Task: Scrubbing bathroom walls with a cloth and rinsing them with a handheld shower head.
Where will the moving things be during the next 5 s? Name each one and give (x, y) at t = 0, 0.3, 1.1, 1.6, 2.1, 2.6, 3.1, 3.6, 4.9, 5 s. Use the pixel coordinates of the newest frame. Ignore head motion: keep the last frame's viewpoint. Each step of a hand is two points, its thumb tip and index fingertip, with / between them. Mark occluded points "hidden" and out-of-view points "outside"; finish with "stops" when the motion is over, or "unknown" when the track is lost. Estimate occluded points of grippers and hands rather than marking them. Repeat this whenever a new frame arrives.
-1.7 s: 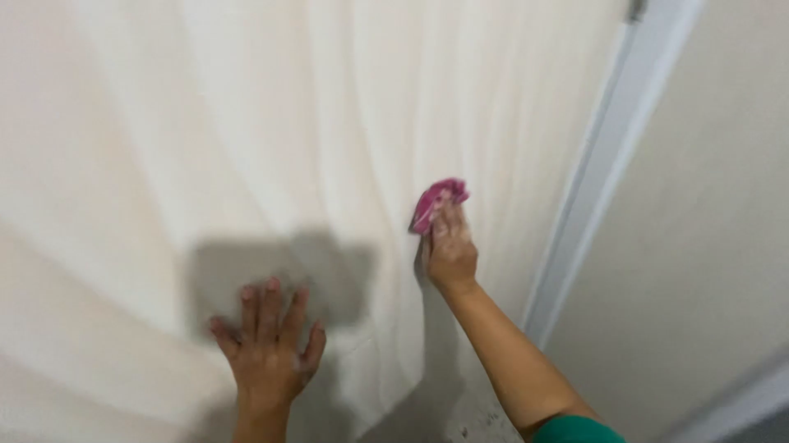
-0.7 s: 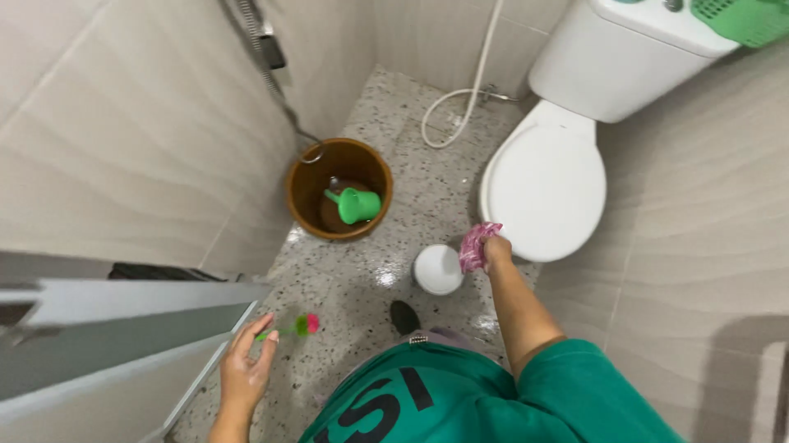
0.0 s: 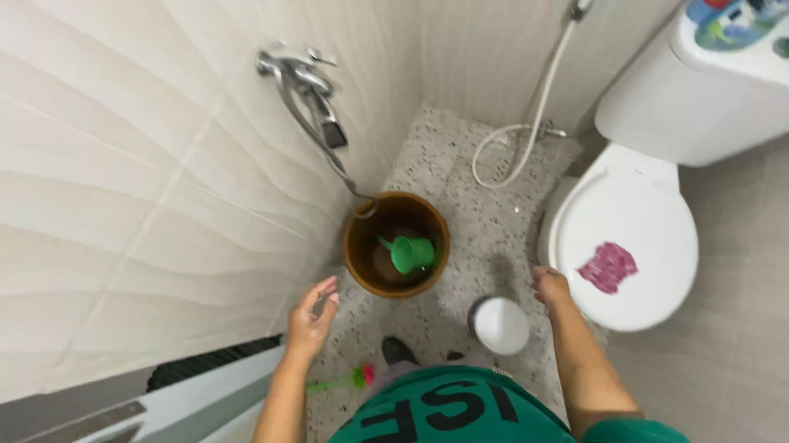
chrome handheld shower head with hose: (327, 121) (327, 121) (327, 121) (280, 48) (298, 274) (370, 282) (381, 412) outside outside outside
left hand: (335, 296)/(332, 278) (314, 264)/(310, 244) (330, 256)/(321, 246) (286, 282)/(276, 252) (344, 299)/(314, 283) (419, 282)/(397, 291) (415, 367)/(396, 400) (400, 406)/(387, 434) outside outside
right hand: (537, 265)/(532, 267) (430, 182)/(431, 176) (338, 95)/(335, 92) (264, 60)/(266, 52) (308, 162)/(290, 151) (295, 27)/(298, 41) (299, 40)/(283, 30) unknown

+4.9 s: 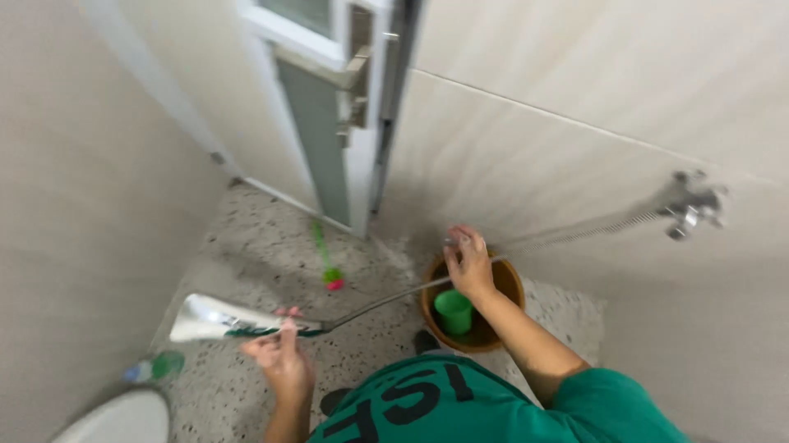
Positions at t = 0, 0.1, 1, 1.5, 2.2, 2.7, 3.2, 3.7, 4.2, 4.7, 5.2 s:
chrome handheld shower head with hose: (234, 322) (254, 318) (301, 295) (321, 258) outside outside outside outside outside outside outside
left hand: (293, 322)/(269, 327) (307, 316)/(285, 321) (351, 298)/(324, 298) (355, 289)/(332, 276) (189, 396)/(180, 387) (103, 366)/(91, 352) (193, 177)/(149, 158) (38, 161)/(42, 161) (103, 185)/(102, 185) outside outside
right hand: (449, 252)/(449, 233) (506, 259)/(516, 243) (648, 236)/(687, 224) (330, 286)/(323, 251) outside outside outside outside outside outside outside

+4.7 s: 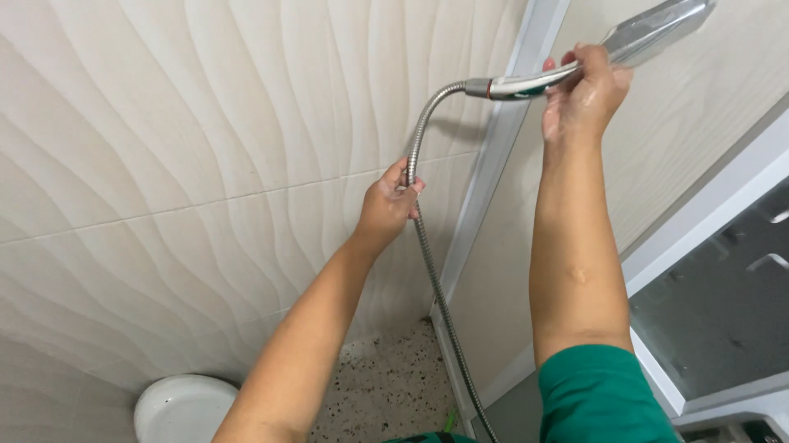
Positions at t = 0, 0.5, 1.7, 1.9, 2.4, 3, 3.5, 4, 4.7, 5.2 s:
chrome handheld shower head with hose: (604, 57) (606, 77) (485, 205) (463, 168) (507, 115) (458, 111) (435, 89) (387, 231) (473, 255) (565, 261)
left hand: (421, 187)/(414, 158) (425, 195)/(421, 166) (394, 324)/(393, 314) (397, 291)/(424, 289) (238, 340)/(285, 319) outside outside outside outside/(173, 439) (182, 434)/(210, 413)
right hand: (586, 49)/(597, 46) (584, 73)/(601, 76) (480, 198)/(481, 207) (454, 162)/(456, 169) (503, 102)/(498, 116) (451, 102)/(450, 116) (424, 82)/(430, 87) (378, 240)/(386, 227) (458, 264)/(471, 254) (528, 259)/(553, 249)

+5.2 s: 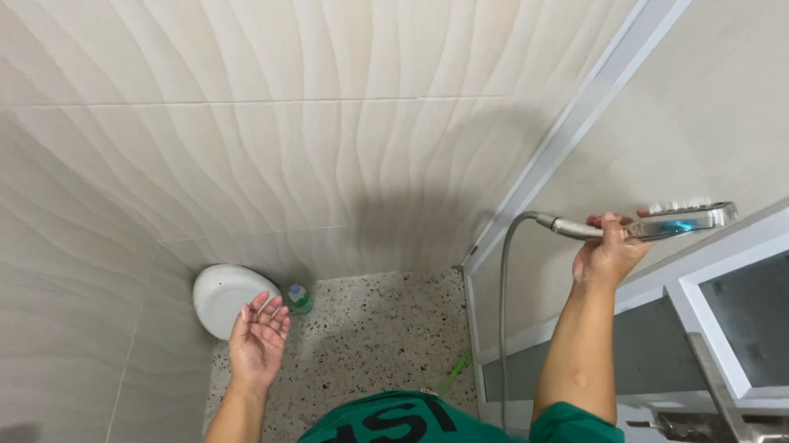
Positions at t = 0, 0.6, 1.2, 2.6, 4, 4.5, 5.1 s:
chrome handheld shower head with hose: (644, 228) (646, 241) (549, 245) (459, 28) outside outside (233, 140)
left hand: (242, 307)/(265, 296) (259, 299)/(278, 290) (261, 306)/(279, 297) (143, 289)/(163, 277) (47, 301)/(76, 280) (42, 321)/(67, 300) (53, 340)/(82, 320)
right hand: (600, 219)/(633, 213) (606, 235)/(655, 235) (530, 252)/(543, 241) (457, 22)/(459, 36) outside outside (230, 154)/(233, 138)

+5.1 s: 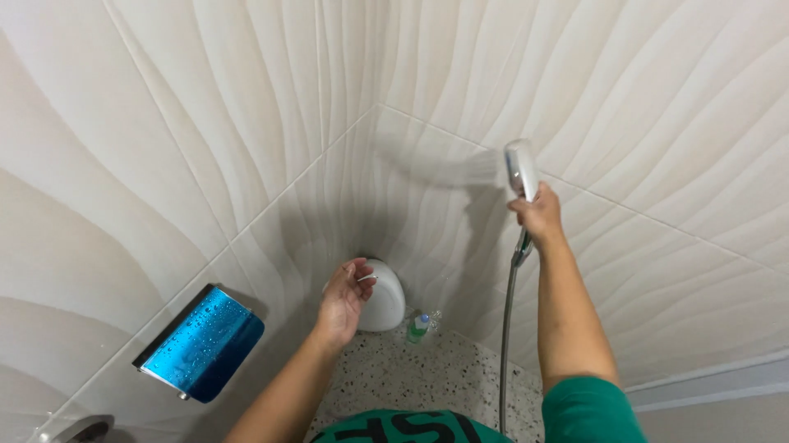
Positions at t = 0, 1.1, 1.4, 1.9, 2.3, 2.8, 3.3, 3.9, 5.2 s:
chrome handheld shower head with hose: (524, 191) (543, 257) (566, 253) (565, 287) (611, 303) (618, 328) (571, 336) (632, 329) (632, 223)
left hand: (349, 266)/(362, 262) (344, 292)/(357, 288) (347, 295)/(359, 291) (343, 297)/(355, 292) (353, 292)/(365, 288) (354, 289)/(366, 286) (351, 289)/(363, 286) (352, 288)/(364, 284) (531, 284)/(596, 333)
right hand: (514, 200)/(524, 189) (520, 266)/(541, 260) (537, 257)/(566, 248) (542, 295)/(565, 290) (581, 301)/(610, 298) (586, 322)/(613, 320) (554, 343)/(577, 344) (595, 324)/(625, 318) (611, 214)/(635, 215)

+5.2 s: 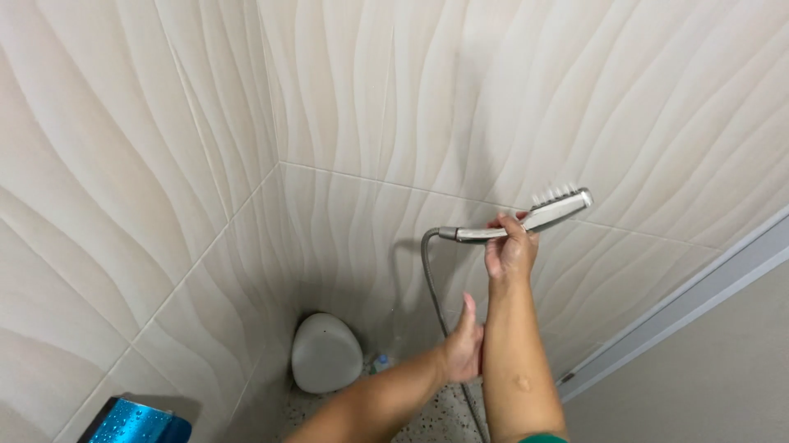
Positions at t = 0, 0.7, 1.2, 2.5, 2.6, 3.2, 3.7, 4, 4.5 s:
chrome handheld shower head with hose: (524, 221) (612, 209) (606, 193) outside outside outside outside outside outside
left hand: (457, 296)/(523, 324) (296, 279)/(327, 272) (305, 285)/(327, 280) (358, 279)/(377, 277) (355, 283)/(375, 280) (357, 311)/(376, 310) (341, 321)/(359, 320) (328, 329)/(346, 327) (301, 337)/(319, 334)
right hand: (506, 217)/(524, 214) (585, 201)/(607, 200) (583, 184)/(604, 183) outside outside (671, 434)/(681, 441) (731, 430)/(768, 441) outside (661, 423)/(697, 424)

